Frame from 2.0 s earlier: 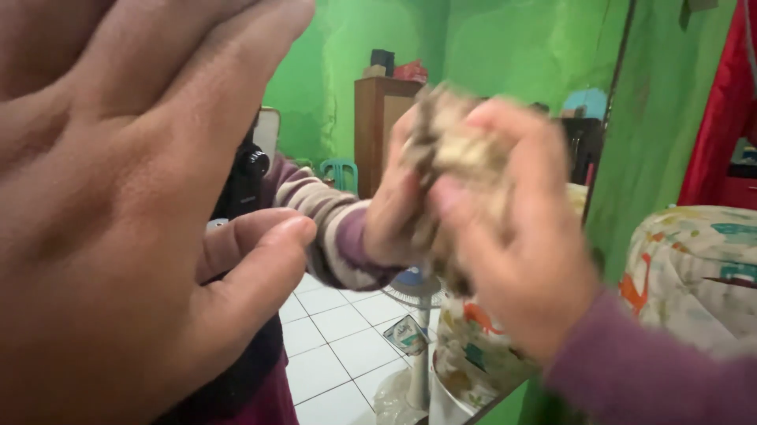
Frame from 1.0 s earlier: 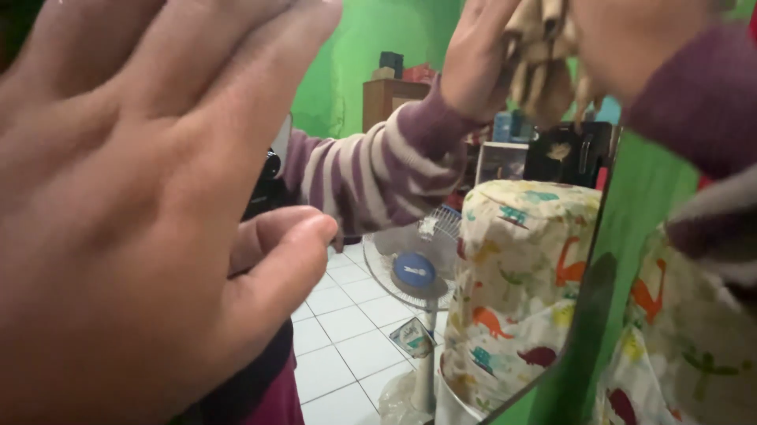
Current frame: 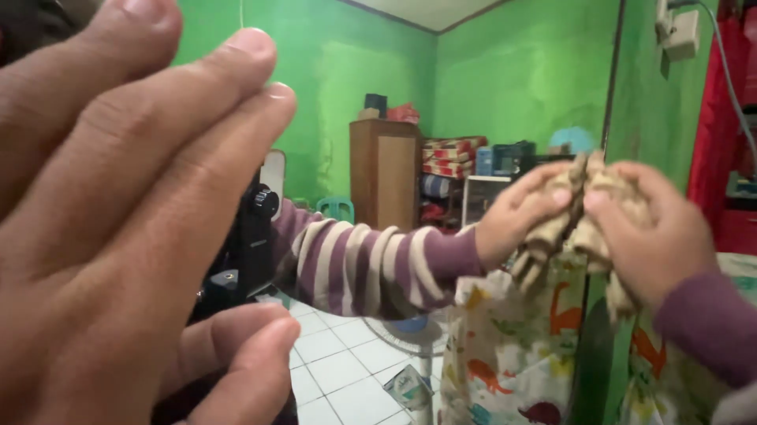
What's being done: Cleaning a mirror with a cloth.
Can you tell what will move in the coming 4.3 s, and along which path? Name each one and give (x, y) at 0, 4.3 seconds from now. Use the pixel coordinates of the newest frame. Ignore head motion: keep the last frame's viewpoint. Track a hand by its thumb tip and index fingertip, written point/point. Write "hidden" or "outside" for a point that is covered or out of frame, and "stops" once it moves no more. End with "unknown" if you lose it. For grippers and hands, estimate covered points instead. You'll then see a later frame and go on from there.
beige cleaning cloth: (610, 224) (537, 206)
right hand: (596, 198)/(608, 174) (546, 207)/(552, 181)

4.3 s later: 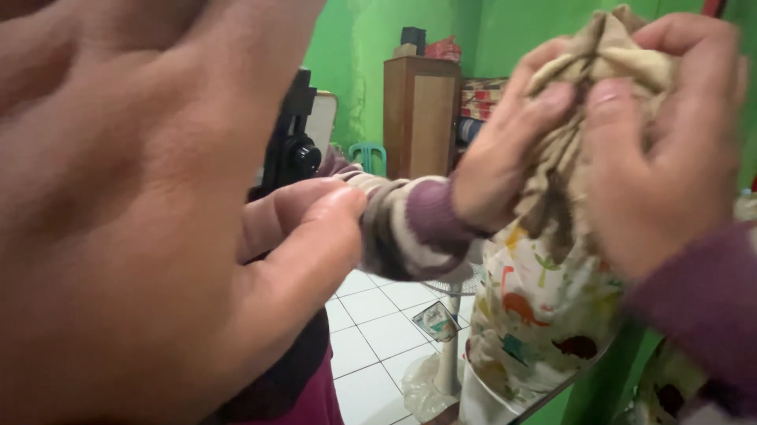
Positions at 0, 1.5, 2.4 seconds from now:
beige cleaning cloth: (615, 106) (455, 167) (529, 206)
right hand: (626, 108)/(640, 72) (481, 178)/(492, 113) (516, 223)/(535, 155)

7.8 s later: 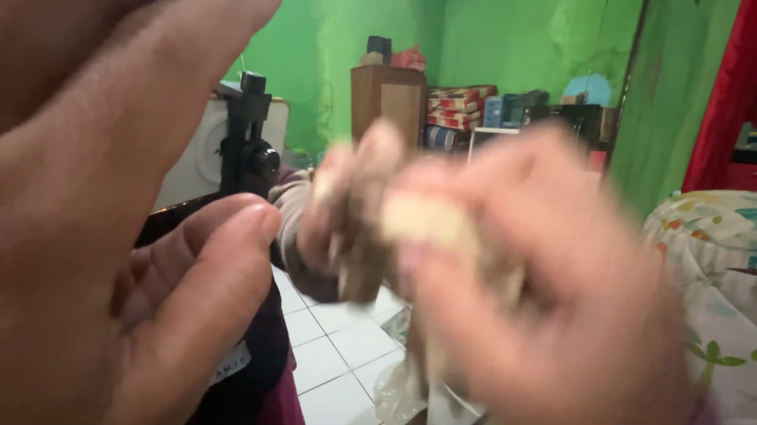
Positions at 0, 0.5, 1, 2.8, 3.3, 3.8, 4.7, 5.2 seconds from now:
beige cleaning cloth: (444, 242) (380, 329) (527, 146) (457, 198) (452, 206) (446, 193) (484, 219) (489, 219)
right hand: (425, 251)/(414, 185) (409, 318)/(417, 234) (495, 144)/(500, 89) (426, 200)/(428, 132) (423, 220)/(422, 147) (416, 206)/(414, 126) (450, 234)/(457, 163) (455, 250)/(463, 165)

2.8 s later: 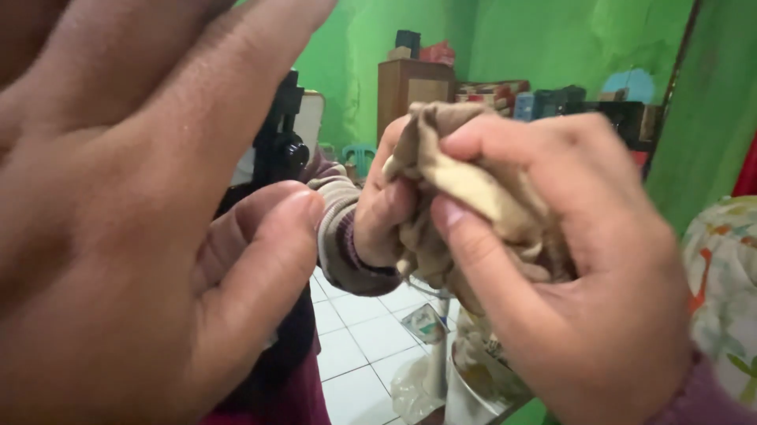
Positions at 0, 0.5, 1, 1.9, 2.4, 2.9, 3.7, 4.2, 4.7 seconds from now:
beige cleaning cloth: (491, 207) (485, 214) (480, 201) (516, 227) (521, 227) (533, 237) (595, 208) (501, 296) (571, 275)
right hand: (460, 207)/(465, 143) (457, 226)/(459, 158) (451, 212)/(452, 137) (481, 240)/(491, 172) (486, 256)/(497, 174) (495, 252)/(511, 184) (594, 145)/(619, 120) (485, 237)/(505, 193) (573, 246)/(589, 216)

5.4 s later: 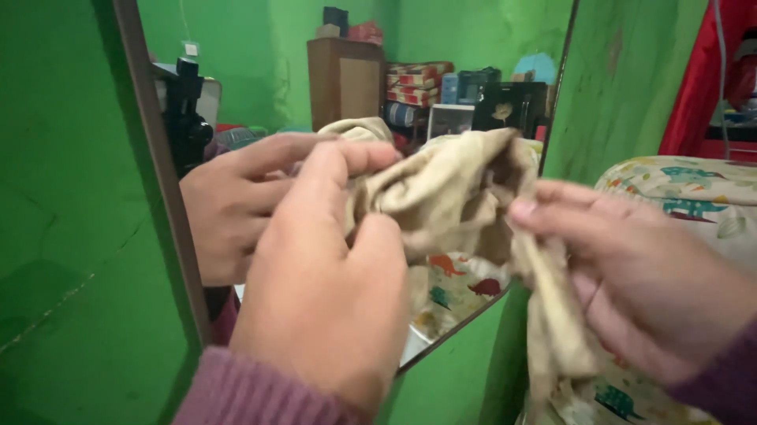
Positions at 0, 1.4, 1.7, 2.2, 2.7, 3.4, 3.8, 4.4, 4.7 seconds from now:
beige cleaning cloth: (479, 207) (526, 319) (500, 324) (475, 308) (525, 319) (580, 252) (561, 240) (619, 286) (566, 308)
left hand: (381, 221)/(394, 166) (451, 304)/(463, 309) (463, 297)/(470, 299) (419, 216)/(410, 217) (443, 224)/(433, 232) (634, 320)/(615, 305) (619, 388)/(611, 355) (588, 342)/(591, 327) (551, 277)/(555, 267)
right hand: (532, 209)/(504, 195) (550, 296)/(481, 259) (551, 323)/(497, 283) (582, 339)/(558, 300) (613, 309)/(596, 285) (606, 197)/(538, 235) (624, 238)/(571, 265) (645, 215)/(530, 228) (622, 229)/(541, 236)

